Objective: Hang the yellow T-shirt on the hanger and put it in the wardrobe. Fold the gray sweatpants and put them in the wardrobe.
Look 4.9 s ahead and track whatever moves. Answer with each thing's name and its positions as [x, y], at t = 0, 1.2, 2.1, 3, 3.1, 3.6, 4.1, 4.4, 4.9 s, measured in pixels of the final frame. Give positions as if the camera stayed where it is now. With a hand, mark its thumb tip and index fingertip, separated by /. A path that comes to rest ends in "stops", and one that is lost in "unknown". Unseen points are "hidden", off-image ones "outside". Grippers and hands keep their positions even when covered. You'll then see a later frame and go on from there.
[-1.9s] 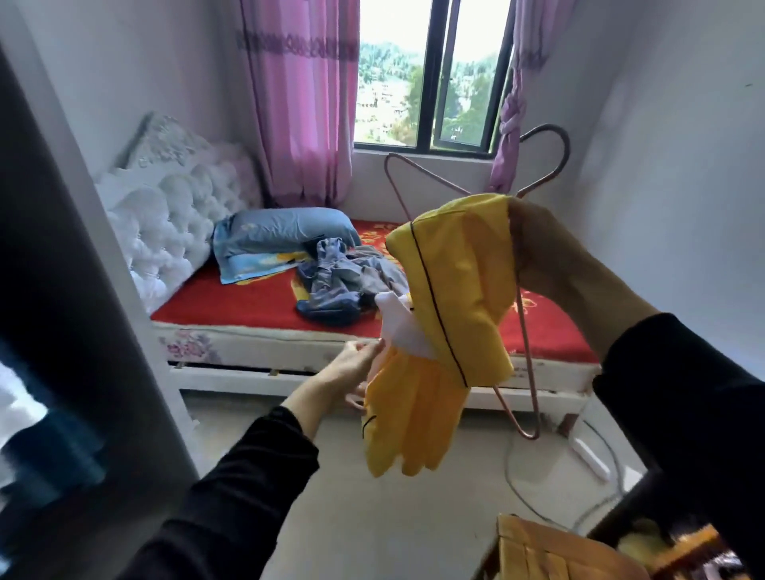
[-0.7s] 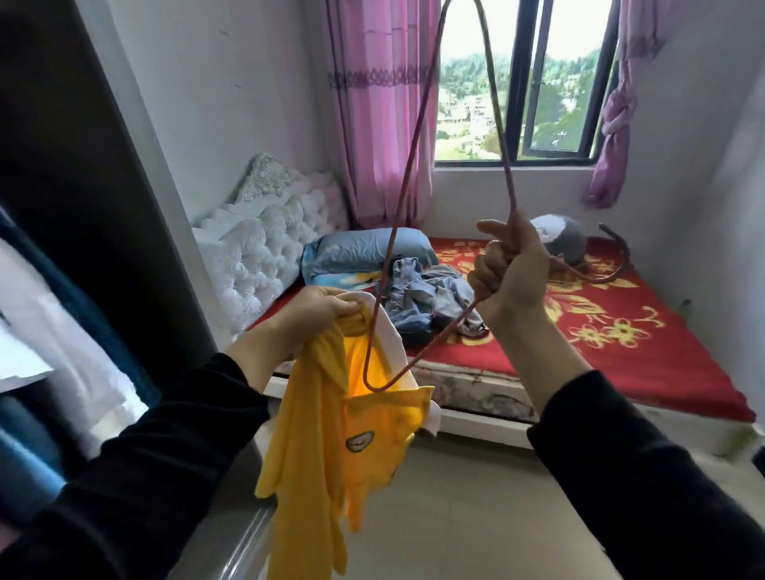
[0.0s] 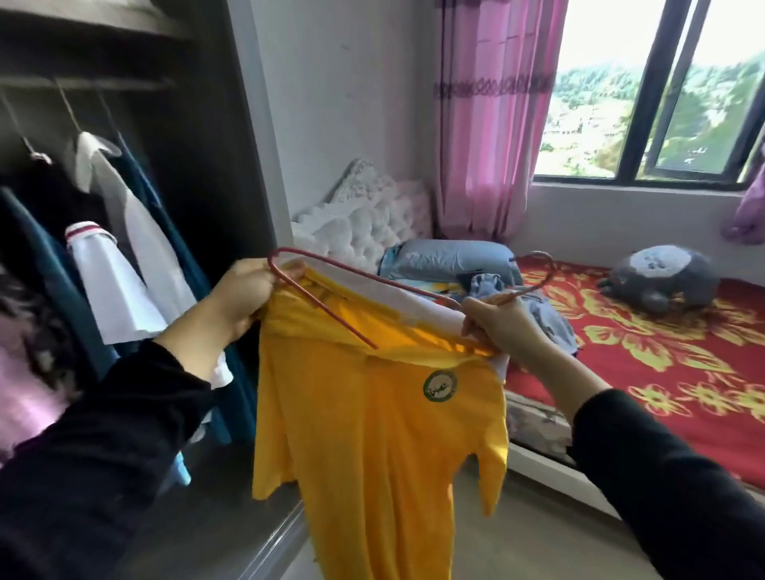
yellow T-shirt: [380, 419] [392, 405] [341, 284] [213, 183] [210, 184] [209, 194] [213, 194] [213, 194] hidden
pink clothes hanger: [424, 299] [418, 252] [270, 179] [159, 92] [158, 96] [157, 115] [166, 110] [166, 110] hidden
left hand: [302, 263]/[310, 273] [354, 274]/[349, 297] [226, 219]/[228, 204] [96, 100]/[74, 69] [91, 99]/[68, 67] [92, 98]/[68, 67] [170, 117]/[164, 101] [279, 138]/[281, 129] [461, 258]/[461, 257]
right hand: [464, 309]/[466, 332] [400, 241]/[409, 261] [271, 177]/[273, 174] [159, 103]/[163, 105] [157, 105]/[159, 108] [154, 122]/[162, 125] [205, 137]/[206, 130] [319, 165]/[320, 156] [495, 264]/[497, 258]

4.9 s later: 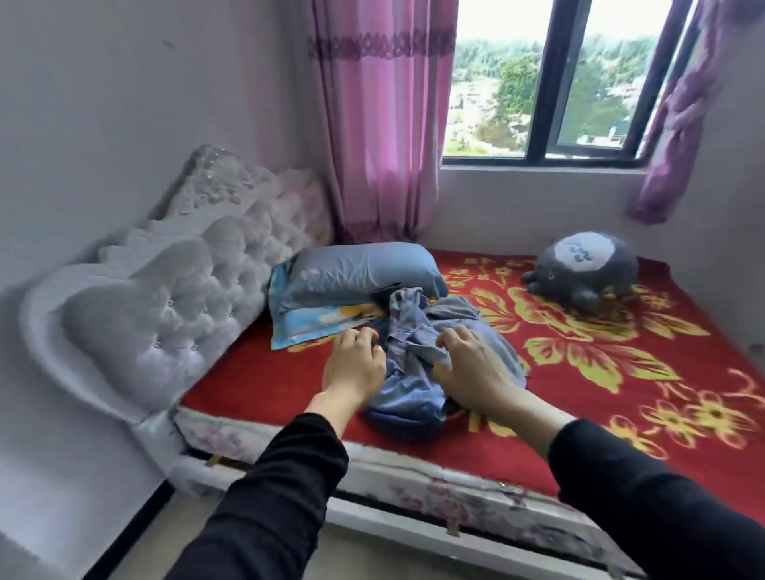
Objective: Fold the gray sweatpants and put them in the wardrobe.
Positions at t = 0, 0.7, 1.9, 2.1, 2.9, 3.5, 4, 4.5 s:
gray sweatpants: [478, 335] [478, 335] [530, 325] [574, 336] [585, 375] [637, 307] [615, 219] [662, 181]
left hand: [375, 345]/[374, 335] [447, 347]/[445, 347] [552, 357]/[554, 353] [621, 365]/[617, 359] [575, 386]/[572, 390] [631, 260]/[645, 263] [630, 108]/[642, 104] [615, 86]/[620, 81]
right hand: [438, 357]/[439, 340] [496, 355]/[499, 354] [580, 339]/[574, 346] [645, 340]/[635, 350] [598, 410]/[594, 387] [663, 292]/[661, 294] [689, 204]/[690, 213] outside

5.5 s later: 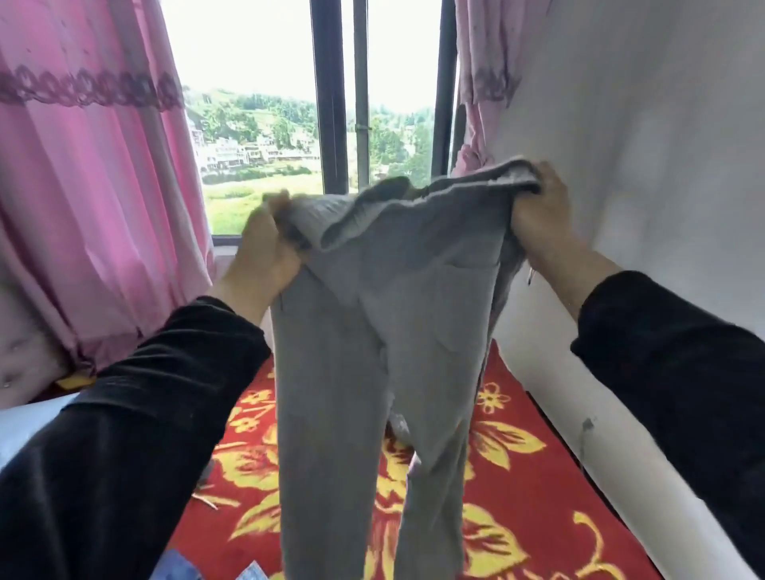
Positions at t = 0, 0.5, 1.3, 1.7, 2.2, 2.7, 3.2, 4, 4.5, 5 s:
gray sweatpants: [388, 347] [422, 396] outside outside outside outside outside outside outside outside
left hand: [290, 194]/[316, 203] [260, 378]/[294, 376] outside outside outside outside outside outside outside outside
right hand: [524, 195]/[505, 174] [556, 367]/[532, 317] outside outside outside outside outside outside outside outside

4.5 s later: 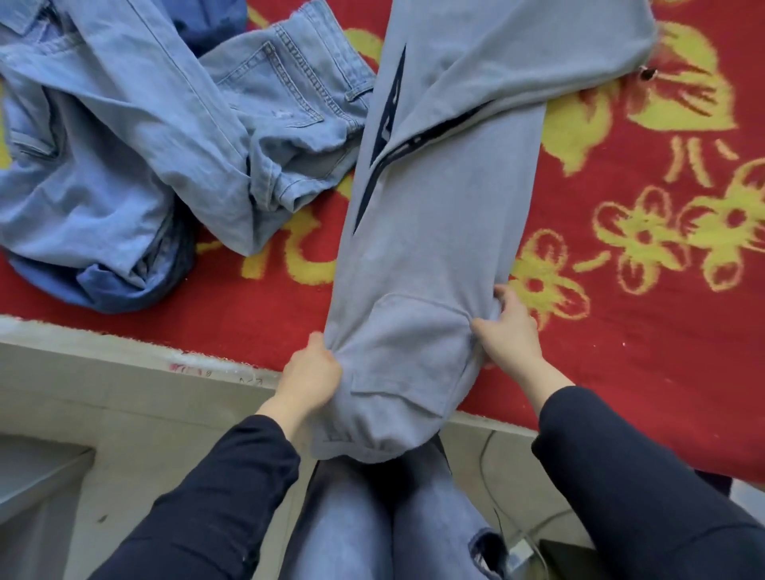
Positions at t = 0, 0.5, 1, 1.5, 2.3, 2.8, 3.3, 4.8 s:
gray sweatpants: [442, 215] [447, 213] [463, 165] [446, 148] [429, 211] [421, 244] [429, 278] [447, 169]
left hand: [321, 354]/[322, 346] [426, 185]/[426, 139] [462, 97]/[465, 90] [379, 39]/[382, 54] [362, 302]/[358, 260] [343, 396]/[341, 389] [338, 478]/[324, 460] outside
right hand: [475, 320]/[484, 286] [538, 159]/[545, 154] outside outside [446, 315]/[461, 275] [441, 445]/[450, 428] [449, 479]/[444, 477] [533, 1]/[531, 24]

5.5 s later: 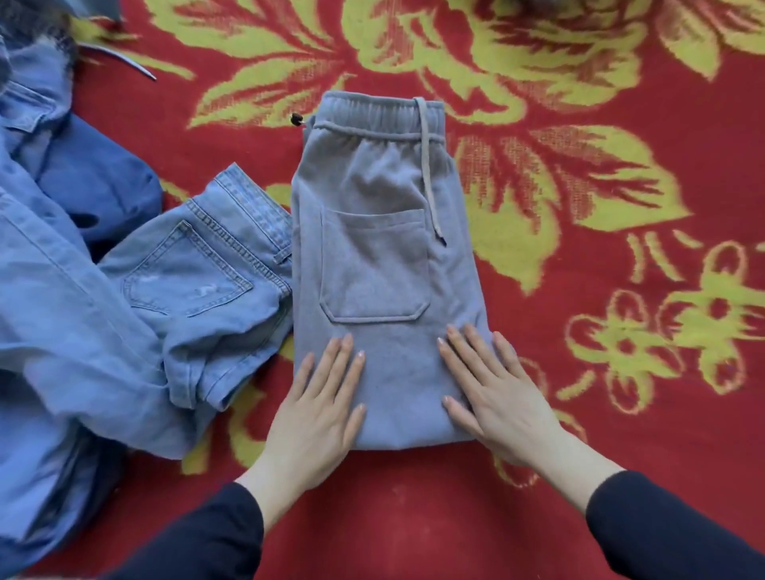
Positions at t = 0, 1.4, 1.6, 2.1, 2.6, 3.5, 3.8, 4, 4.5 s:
gray sweatpants: [382, 281] [434, 440] [423, 413] [420, 408] [416, 424] outside outside outside hidden
left hand: [361, 406]/[353, 357] [387, 403]/[349, 417] [373, 328]/[337, 351] [386, 343]/[366, 290] [388, 368]/[375, 298] outside outside outside unknown
right hand: [449, 396]/[448, 343] [495, 391]/[497, 393] [475, 335]/[492, 337] [438, 347]/[452, 280] [447, 381]/[453, 358] outside outside outside unknown

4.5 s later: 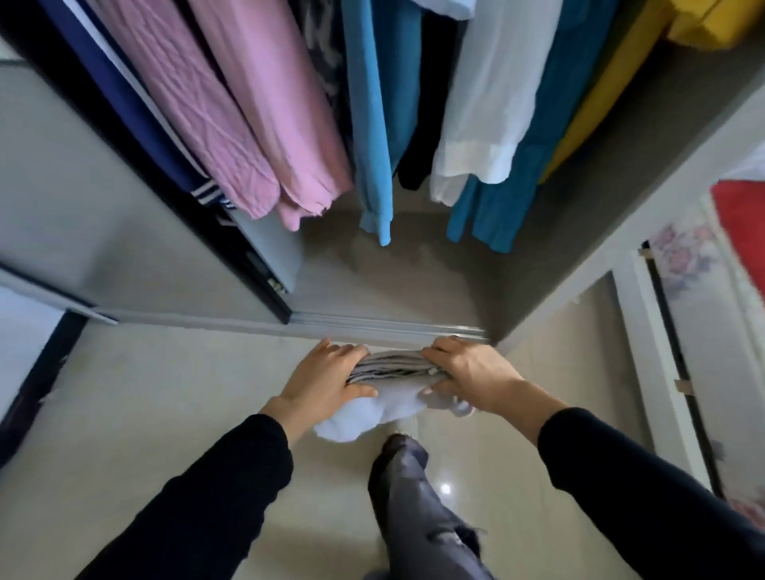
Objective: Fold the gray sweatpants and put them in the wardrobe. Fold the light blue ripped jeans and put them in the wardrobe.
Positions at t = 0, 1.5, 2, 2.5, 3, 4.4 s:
gray sweatpants: [392, 389] [339, 237] [339, 232] [340, 232] [340, 232] hidden
left hand: [377, 387]/[365, 351] [322, 250]/[327, 240] [320, 248]/[323, 245] [338, 270]/[338, 254] [399, 284]/[406, 278] outside
right hand: [421, 389]/[422, 350] [352, 247]/[350, 239] [349, 247]/[348, 244] [361, 273]/[364, 257] [417, 294]/[432, 280] outside

